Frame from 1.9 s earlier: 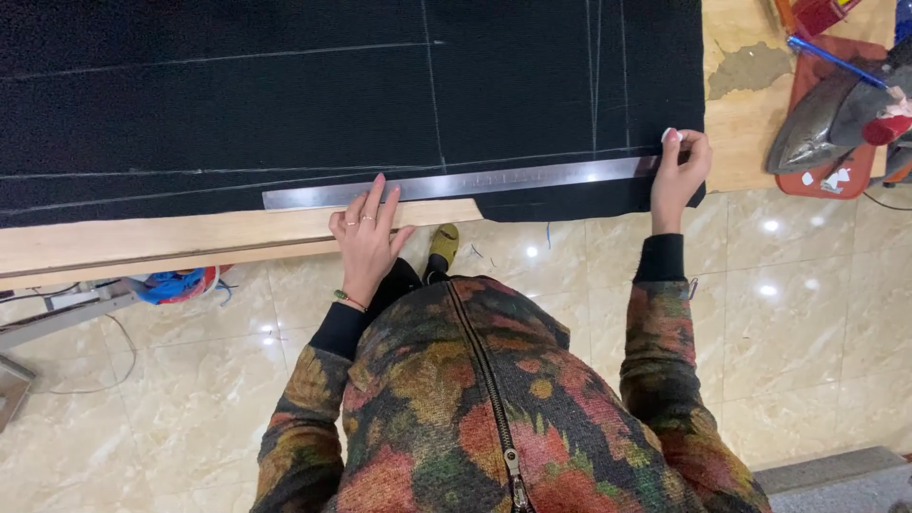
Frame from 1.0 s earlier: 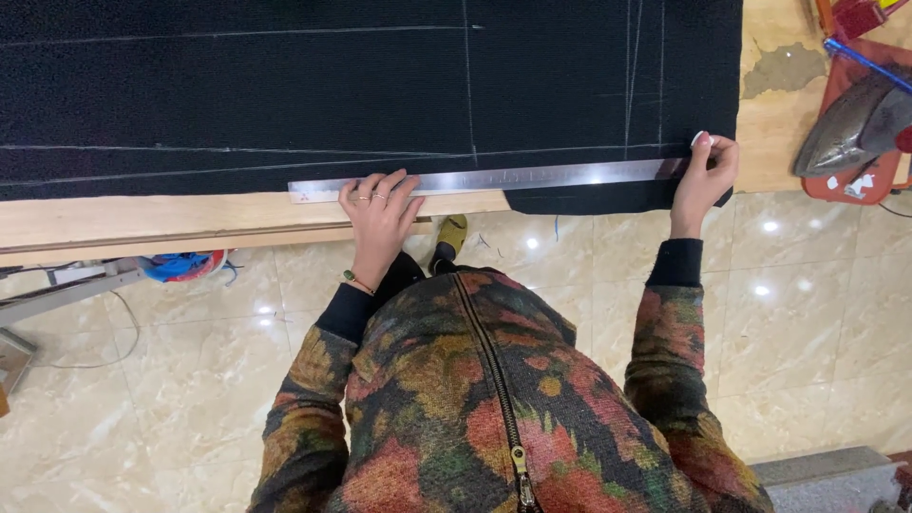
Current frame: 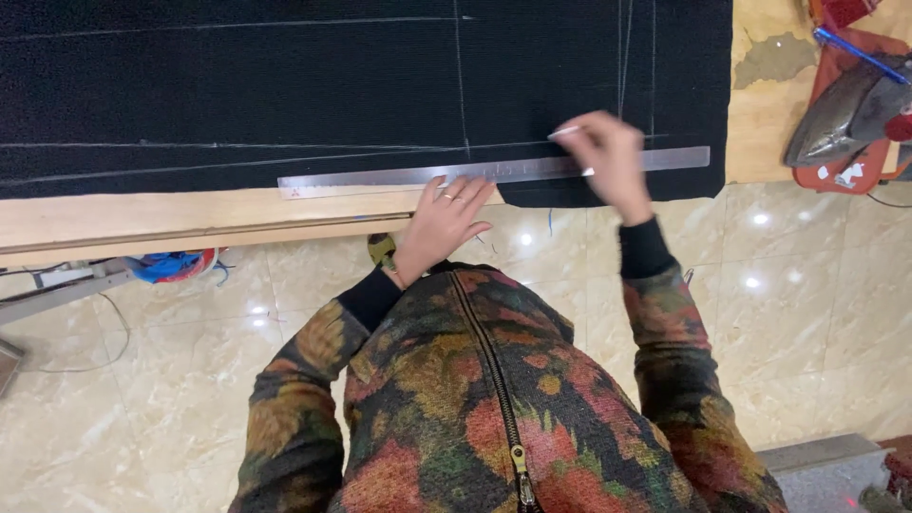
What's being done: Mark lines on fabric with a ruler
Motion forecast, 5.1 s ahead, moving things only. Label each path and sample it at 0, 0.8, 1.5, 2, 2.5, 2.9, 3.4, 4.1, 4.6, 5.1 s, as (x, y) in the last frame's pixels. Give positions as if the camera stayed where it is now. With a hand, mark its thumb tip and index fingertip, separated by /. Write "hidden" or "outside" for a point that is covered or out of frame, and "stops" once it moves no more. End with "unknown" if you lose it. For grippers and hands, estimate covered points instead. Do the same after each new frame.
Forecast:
clear plastic ruler with red markings: (494, 172) (493, 172) (499, 173) (498, 172) (495, 173) (474, 179) (296, 199) (238, 192) (249, 193) (246, 194)
white tailor's chalk: (564, 133) (554, 145) (546, 154) (578, 167) (606, 179) (532, 191) (350, 206) (327, 199) (466, 180) (470, 182)
left hand: (496, 223)/(495, 184) (500, 221)/(492, 177) (554, 223)/(558, 176) (566, 209)/(572, 166) (525, 190)/(528, 166) (463, 196)/(443, 178) (169, 202)/(130, 188) (71, 200)/(3, 197) (49, 200)/(9, 207) (46, 200)/(12, 208)
right hand: (555, 131)/(558, 131) (586, 148)/(584, 153) (541, 153)/(544, 153) (626, 147)/(631, 150) (604, 174)/(611, 171) (531, 189)/(537, 188) (348, 201)/(351, 201) (331, 195)/(334, 197) (476, 180)/(477, 182) (479, 180)/(478, 182)

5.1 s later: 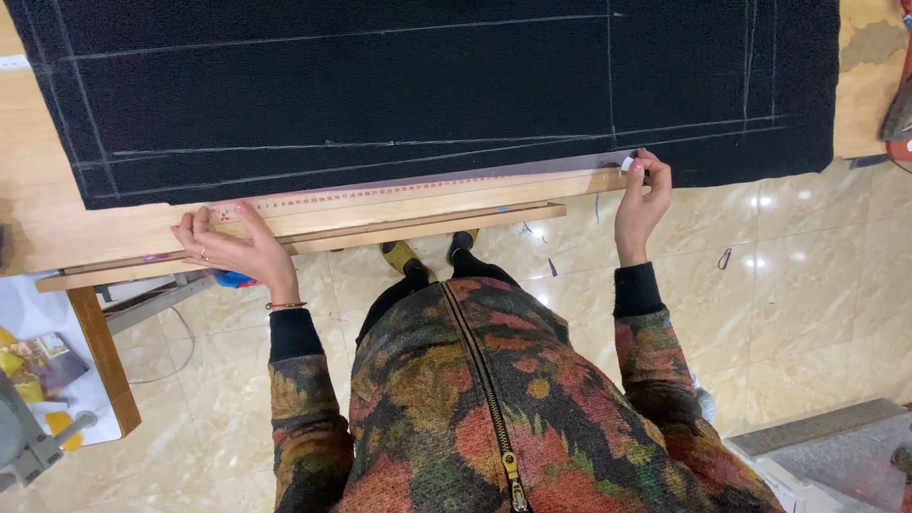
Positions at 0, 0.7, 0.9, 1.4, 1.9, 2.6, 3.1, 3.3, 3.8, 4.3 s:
white tailor's chalk: (628, 164) (619, 162) (618, 163) (618, 164) (624, 164) (610, 157) (404, 176) (399, 179) (513, 144) (625, 109)
left hand: (237, 201)/(205, 211) (239, 204)/(202, 213) (223, 208)/(200, 211) (236, 203)/(206, 211) (296, 205)/(288, 201) (307, 202)/(296, 199) (470, 238)/(447, 192) (475, 241)/(448, 193) (480, 232)/(454, 184) (542, 218)/(539, 166)
right hand: (640, 161)/(637, 163) (627, 158)/(628, 161) (628, 159)/(628, 162) (629, 161)/(630, 164) (634, 160)/(633, 162) (619, 155)/(622, 158) (403, 173)/(401, 172) (396, 176)/(400, 179) (578, 143)/(580, 144) (627, 105)/(631, 106)

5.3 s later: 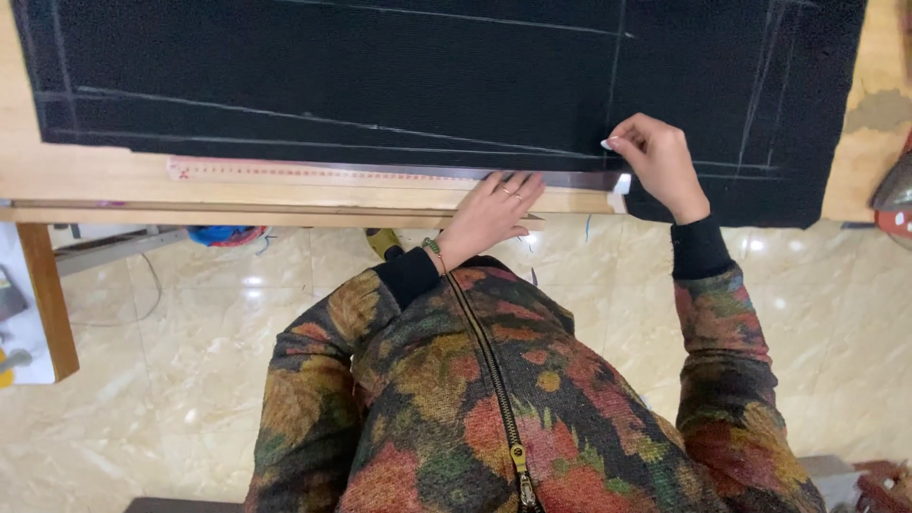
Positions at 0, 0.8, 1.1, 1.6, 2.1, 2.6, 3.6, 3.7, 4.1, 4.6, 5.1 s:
clear plastic ruler with red markings: (400, 175) (402, 176) (403, 176) (396, 180) (329, 200) (281, 180) (266, 177) (266, 176) (257, 182) stops
white tailor's chalk: (607, 144) hidden hidden (510, 214) (424, 206) (387, 186) (443, 146) (443, 148) (373, 146) (324, 147) (373, 167)
left hand: (524, 235)/(542, 186) (524, 250)/(537, 192) (530, 249)/(542, 186) (440, 199)/(416, 171) (317, 187)/(283, 174) (157, 174)/(85, 162) (159, 168)/(76, 164) (160, 168)/(76, 164) (162, 169)/(74, 166) (242, 181)/(160, 160) (364, 226)/(325, 174)
right hand: (609, 141)/(611, 139) (510, 165)/(509, 169) (661, 165)/(662, 168) (512, 216)/(517, 211) (424, 206)/(430, 204) (389, 182)/(391, 184) (449, 146)/(452, 150) (448, 147)/(451, 151) (380, 143)/(381, 146) (327, 149)/(324, 145) (375, 169)/(376, 166)

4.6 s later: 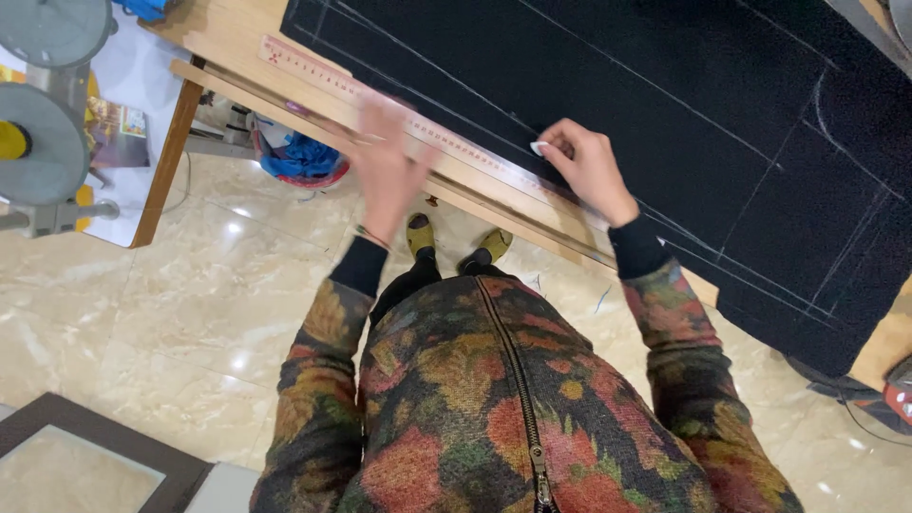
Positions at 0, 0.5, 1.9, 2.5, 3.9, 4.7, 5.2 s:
clear plastic ruler with red markings: (456, 148) (449, 147) (424, 155) (425, 150) (535, 199) (749, 236) (758, 219)
white tailor's chalk: (537, 147) (561, 180) hidden hidden (580, 264) (688, 339) (705, 309)
left hand: (453, 143)/(407, 95) (521, 226)/(518, 168) (379, 100)/(312, 81) (383, 108)/(316, 80) (585, 245)/(578, 225) (758, 213)/(795, 178) (767, 199)/(790, 163)
right hand: (539, 150)/(539, 145) (562, 183)/(563, 180) (349, 80)/(355, 81) (374, 75)/(388, 86) (578, 267)/(585, 265) (690, 342)/(682, 344) (710, 310)/(702, 310)

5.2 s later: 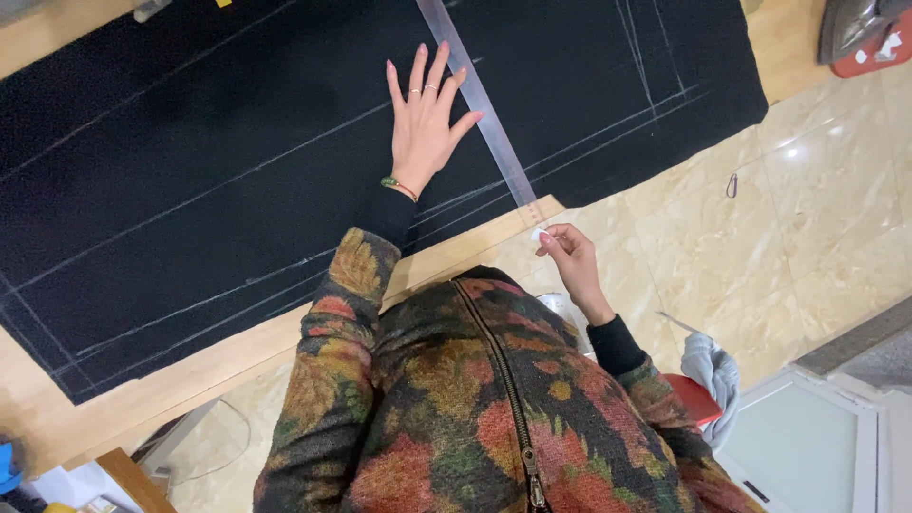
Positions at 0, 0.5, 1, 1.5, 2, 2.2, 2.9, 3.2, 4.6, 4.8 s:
clear plastic ruler with red markings: (493, 131) (495, 140) (500, 153) (502, 154) (502, 150) (498, 150) (500, 149) (501, 152) (493, 140) (491, 138)
left hand: (481, 109)/(462, 66) (478, 111)/(456, 73) (476, 115)/(457, 73) (478, 114)/(459, 75) (477, 113)/(459, 75) (474, 117)/(456, 77) (474, 123)/(457, 84) (475, 123)/(458, 83) (478, 115)/(466, 71) (478, 115)/(465, 72)

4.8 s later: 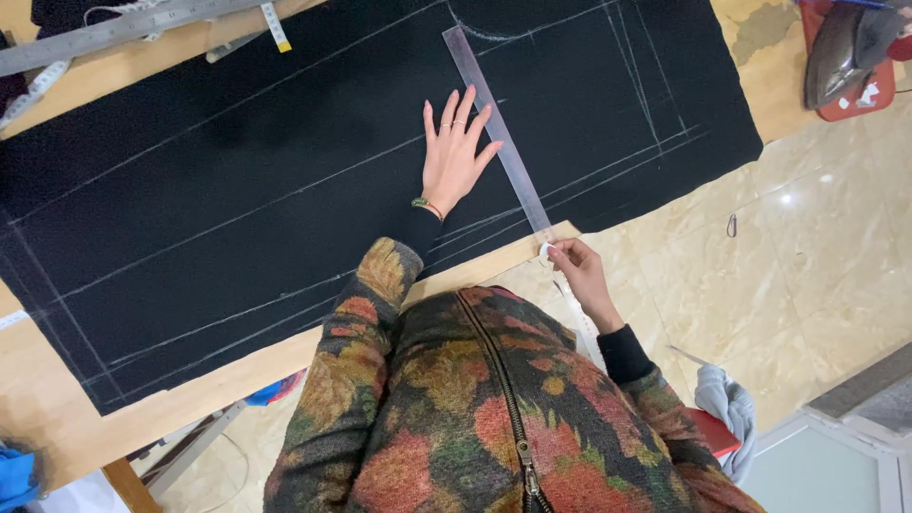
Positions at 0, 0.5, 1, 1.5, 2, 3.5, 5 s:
white tailor's chalk: (544, 251) (553, 258) (551, 250) (562, 207) (471, 27) (487, 72) hidden
left hand: (500, 142)/(489, 105) (503, 141)/(483, 98) (503, 139)/(484, 97) (503, 135)/(488, 105) (500, 126)/(459, 61) (505, 142)/(485, 109) (505, 128)/(493, 115)
right hand: (549, 247)/(547, 250) (557, 256)/(554, 259) (554, 247)/(551, 251) (564, 208)/(569, 208) (472, 26)/(468, 12) (483, 72)/(481, 70) (497, 67)/(500, 75)

